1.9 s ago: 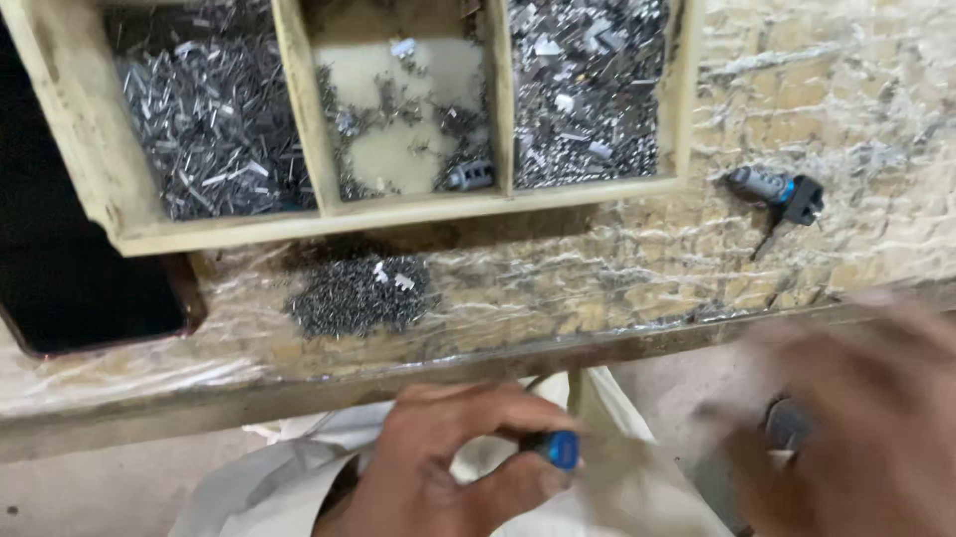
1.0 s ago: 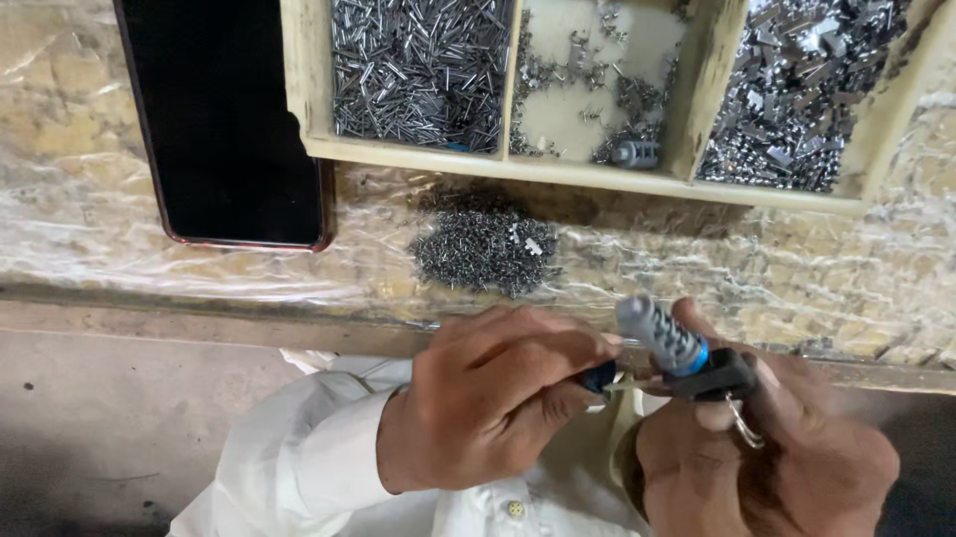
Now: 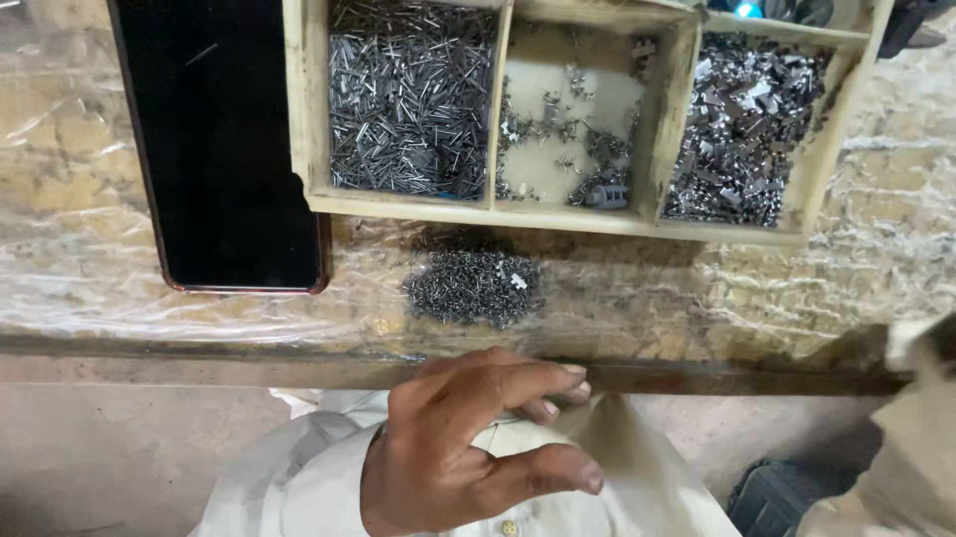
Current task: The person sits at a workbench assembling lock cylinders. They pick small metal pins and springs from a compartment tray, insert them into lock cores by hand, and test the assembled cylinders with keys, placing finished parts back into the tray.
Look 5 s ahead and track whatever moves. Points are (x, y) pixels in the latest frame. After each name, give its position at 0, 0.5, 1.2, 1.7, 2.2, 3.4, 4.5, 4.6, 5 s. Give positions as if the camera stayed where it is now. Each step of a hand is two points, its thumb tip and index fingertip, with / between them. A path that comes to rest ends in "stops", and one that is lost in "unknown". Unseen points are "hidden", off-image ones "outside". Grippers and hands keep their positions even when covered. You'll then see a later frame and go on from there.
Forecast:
small metal lock plate: hidden hidden (546, 458) (556, 447) (581, 449) (606, 440) (545, 411) (548, 400) (601, 410)
left hand: (593, 488)/(568, 373) (590, 467)/(564, 373) (555, 457)/(550, 452) (558, 468)/(539, 434) (558, 459)/(556, 444) (592, 465)/(581, 435) (531, 420)/(527, 408) (539, 414)/(539, 399) (575, 418)/(570, 402)
right hand: (727, 257)/(737, 202) (779, 194)/(778, 152) (637, 410)/(650, 338) (642, 333)/(649, 324) (642, 433)/(645, 431) (615, 427)/(623, 409) (559, 244)/(583, 241) (653, 326)/(676, 343) (607, 400)/(619, 408)

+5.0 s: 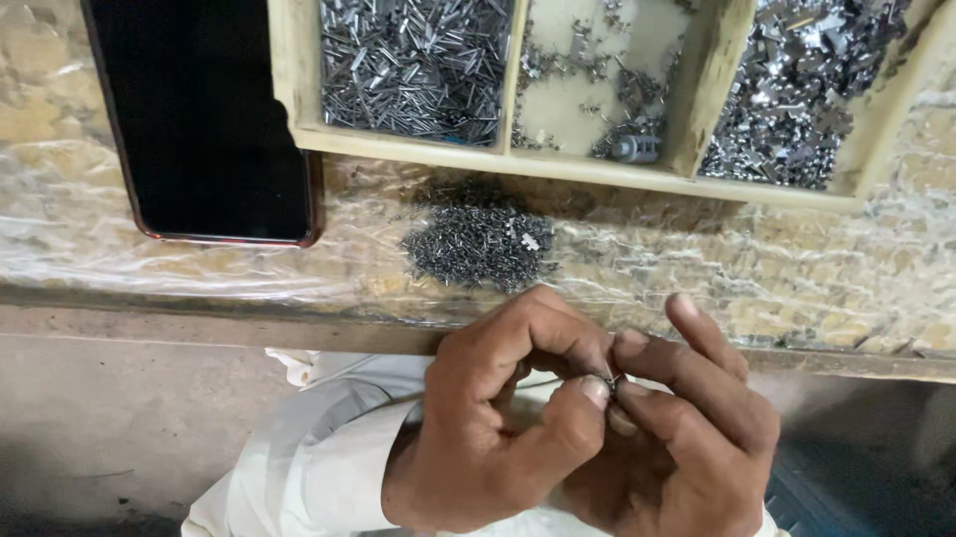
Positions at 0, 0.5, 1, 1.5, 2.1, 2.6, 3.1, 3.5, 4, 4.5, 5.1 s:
grey lock core: hidden hidden hidden hidden (787, 33) (645, 409) (624, 428) (628, 399) (554, 444) (595, 345) (593, 341)
small metal lock plate: (611, 385) (626, 408) (624, 389) (575, 375) (582, 372) (584, 423) (605, 422) hidden hidden hidden hidden
left hand: (586, 392)/(580, 375) (609, 409)/(607, 392) (602, 405)/(600, 390) (545, 392)/(546, 371) (562, 386)/(571, 360) (549, 432)/(553, 418) (581, 468)/(557, 462) (653, 401)/(632, 376) (553, 442)/(550, 432) (585, 380)/(594, 370) (594, 370)/(589, 367)
right hand: (617, 375)/(629, 383) (624, 394)/(647, 400) (627, 393)/(647, 384) (805, 126)/(785, 94) (733, 126)/(765, 53) (643, 398)/(659, 361) (649, 441)/(617, 378) (633, 400)/(660, 373) (737, 347)/(769, 264) outside outside

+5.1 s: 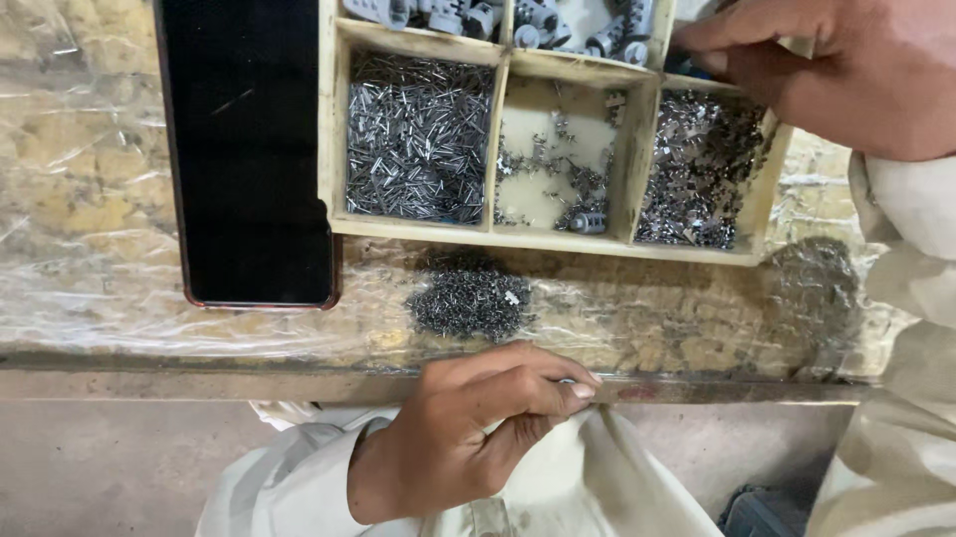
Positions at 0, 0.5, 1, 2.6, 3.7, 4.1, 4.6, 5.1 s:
grey lock core: (568, 385) (552, 397) (546, 415) (583, 432) (528, 462) (510, 466) (528, 456) (548, 459)
blue lock cap: hidden (782, 140) (615, 442) (594, 433) (543, 466) (525, 470) (545, 460) (567, 465)
black-headed keys on a ring: hidden hidden hidden hidden hidden (797, 240) (891, 248) (879, 240)
left hand: (571, 411)/(565, 408) (546, 435)/(542, 427) (561, 426)/(558, 418) (550, 430)/(542, 423) (538, 477)/(533, 444) (530, 478)/(525, 445) (561, 483)/(559, 445) (581, 482)/(579, 443)
right hand: (725, 55)/(703, 47) (773, 184)/(788, 162) (652, 452)/(630, 403) (584, 436)/(605, 392) unknown

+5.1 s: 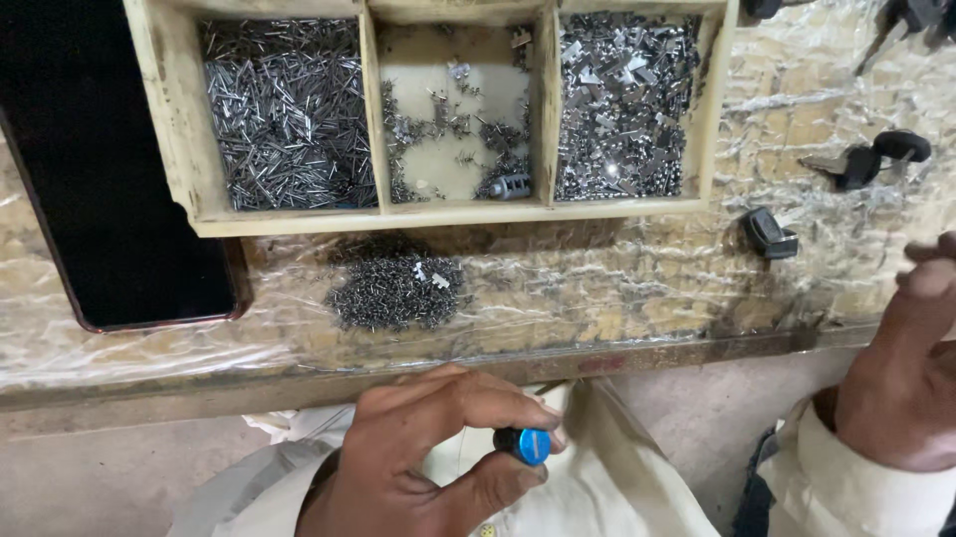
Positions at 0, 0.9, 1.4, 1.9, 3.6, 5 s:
grey lock core: (512, 442) (496, 426) (492, 413) (502, 409) (746, 193) (746, 193)
blue lock cap: (533, 446) (513, 430) (504, 414) (503, 408) (749, 201) (749, 201)
black-headed keys on a ring: (769, 234) (735, 284) (659, 352) (588, 416) (780, 218) (780, 218)
left hand: (543, 465)/(542, 422) (527, 458)/(523, 404) (511, 426)/(506, 383) (507, 422)/(491, 372) outside (509, 479)/(482, 463)
right hand: (841, 239)/(892, 200) (772, 305)/(805, 288) (726, 323)/(739, 310) (618, 410)/(619, 388) (555, 454)/(546, 430) (592, 292)/(602, 283)

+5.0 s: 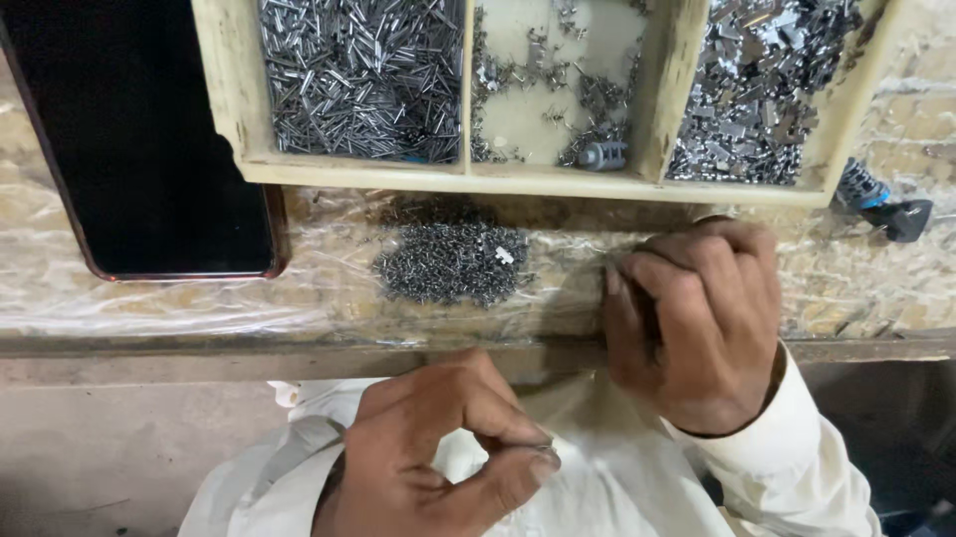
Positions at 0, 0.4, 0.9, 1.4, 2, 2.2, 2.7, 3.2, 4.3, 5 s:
small metal lock plate: (548, 450) (553, 432) (592, 419) (592, 428) (548, 388) (549, 379) (564, 379) (582, 394) (561, 382) (587, 450)
left hand: (543, 466)/(514, 446) (533, 447)/(529, 431) (562, 437)/(561, 420) (607, 413)/(591, 395) (543, 405)/(538, 385) (546, 396)/(537, 375) (535, 388)/(538, 376) (555, 407)/(549, 393) (533, 396)/(538, 375) (550, 454)/(561, 447)
right hand: (642, 276)/(659, 268) (612, 432)/(628, 442) (613, 425)/(615, 408) (567, 411)/(594, 400) (509, 135)/(503, 115) (484, 108)/(462, 91) (616, 373)/(622, 381) (598, 396)/(628, 403) outside (620, 429)/(613, 381)

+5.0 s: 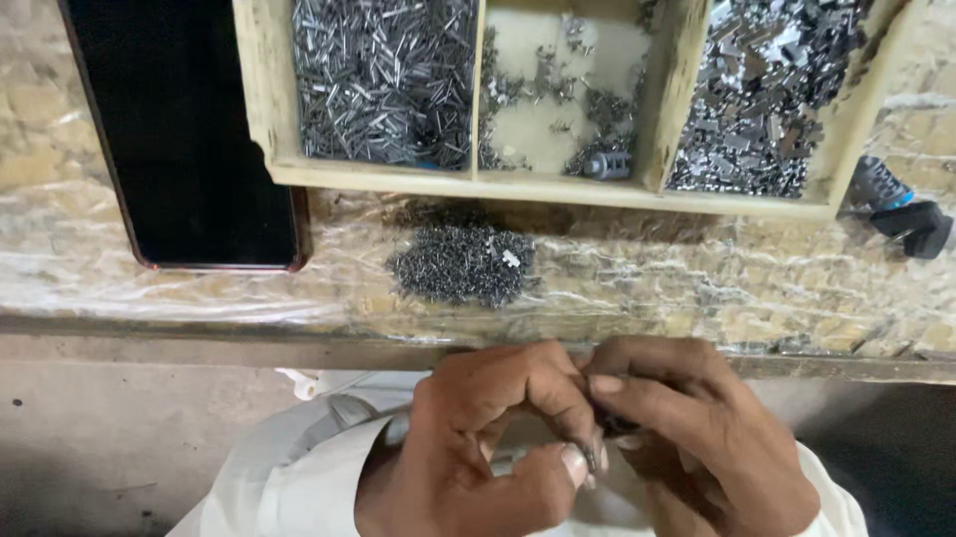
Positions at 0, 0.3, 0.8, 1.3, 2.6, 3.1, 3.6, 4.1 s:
grey lock core: (614, 419) (647, 438) (610, 455) (626, 405) (596, 373) (558, 379) (583, 402) (569, 493)
blue lock cap: hidden hidden hidden hidden hidden (658, 378) (596, 406) (588, 500)
small metal lock plate: (589, 455) (554, 437) (570, 449) hidden hidden hidden hidden hidden
left hand: (551, 456)/(563, 451) (539, 442)/(549, 441) (563, 483)/(542, 474) (653, 395)/(608, 381) (579, 410)/(575, 403) (567, 400)/(531, 410) (545, 423)/(542, 386) (598, 488)/(609, 472)
right hand: (627, 439)/(620, 390) (644, 433)/(656, 365) (603, 439)/(610, 400) (620, 431)/(642, 392) outside (657, 377)/(655, 322) (596, 418)/(611, 384) (797, 391)/(830, 372)

